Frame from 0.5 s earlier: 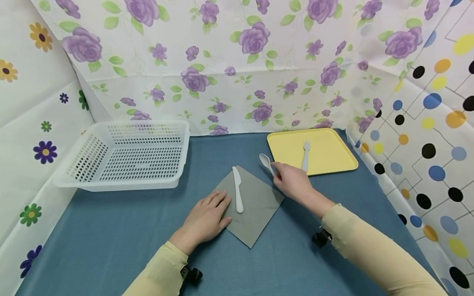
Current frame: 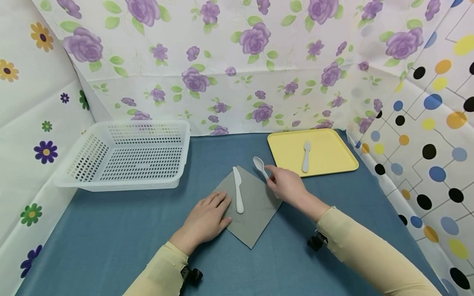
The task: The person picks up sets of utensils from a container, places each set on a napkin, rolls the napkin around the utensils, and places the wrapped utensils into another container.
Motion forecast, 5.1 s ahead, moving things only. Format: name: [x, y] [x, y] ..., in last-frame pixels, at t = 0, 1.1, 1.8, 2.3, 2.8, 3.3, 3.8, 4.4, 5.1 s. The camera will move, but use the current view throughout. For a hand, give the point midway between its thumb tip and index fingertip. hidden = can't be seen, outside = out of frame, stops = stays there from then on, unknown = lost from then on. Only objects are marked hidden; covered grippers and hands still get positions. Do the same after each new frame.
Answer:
white plastic spoon: [266, 175] [253, 186] [251, 188] [250, 188] [249, 188] stops
right hand: [263, 173] [249, 179] [247, 180] [248, 185] [247, 192] [244, 193] [244, 192] [249, 189] [251, 180]

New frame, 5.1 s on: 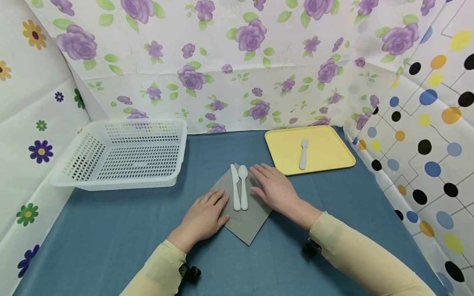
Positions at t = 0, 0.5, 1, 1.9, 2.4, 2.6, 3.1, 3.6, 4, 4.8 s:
right hand: [249, 178] [255, 173] [265, 167] [275, 162] [280, 157] [282, 156] [286, 153] [289, 151] [293, 151] [293, 158]

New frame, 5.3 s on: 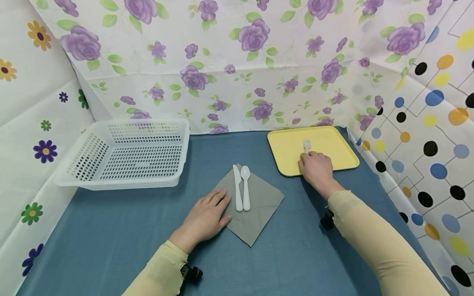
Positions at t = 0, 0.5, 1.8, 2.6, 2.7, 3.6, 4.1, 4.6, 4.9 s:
white plastic fork: [307, 152] [305, 153] [298, 150] [289, 153] [287, 154] [277, 166] [270, 173] [263, 180] [260, 182]
right hand: [297, 160] [297, 160] [291, 156] [284, 159] [281, 160] [271, 170] [265, 177] [258, 184] [255, 185]

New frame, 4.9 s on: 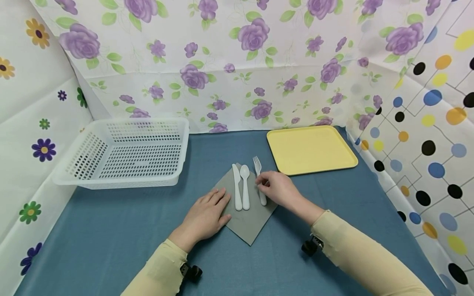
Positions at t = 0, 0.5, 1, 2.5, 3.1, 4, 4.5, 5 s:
right hand: [255, 185] [251, 187] [249, 187] [251, 188] [250, 189] [253, 210] [255, 223] [256, 223]

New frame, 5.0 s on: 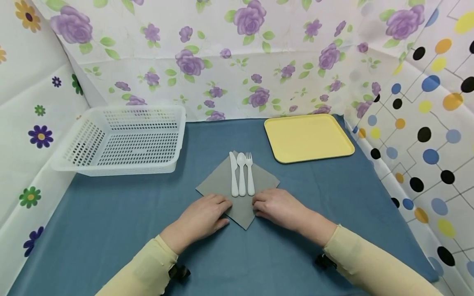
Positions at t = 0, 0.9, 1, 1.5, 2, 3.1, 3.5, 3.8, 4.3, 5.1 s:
left hand: [228, 211] [229, 213] [230, 213] [230, 205] [232, 195] [227, 181] [227, 181] [227, 181] [234, 181] [240, 198]
right hand: [252, 211] [251, 207] [251, 205] [250, 200] [250, 200] [250, 180] [241, 185] stops

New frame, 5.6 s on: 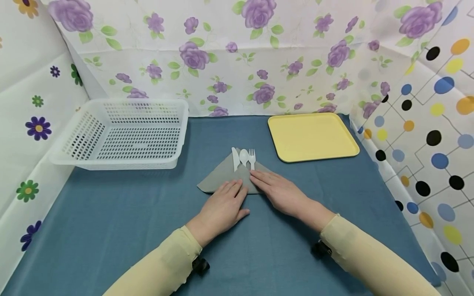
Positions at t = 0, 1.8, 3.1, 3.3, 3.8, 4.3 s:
right hand: [253, 184] [272, 198] [267, 180] [267, 180] [267, 186] [269, 190]

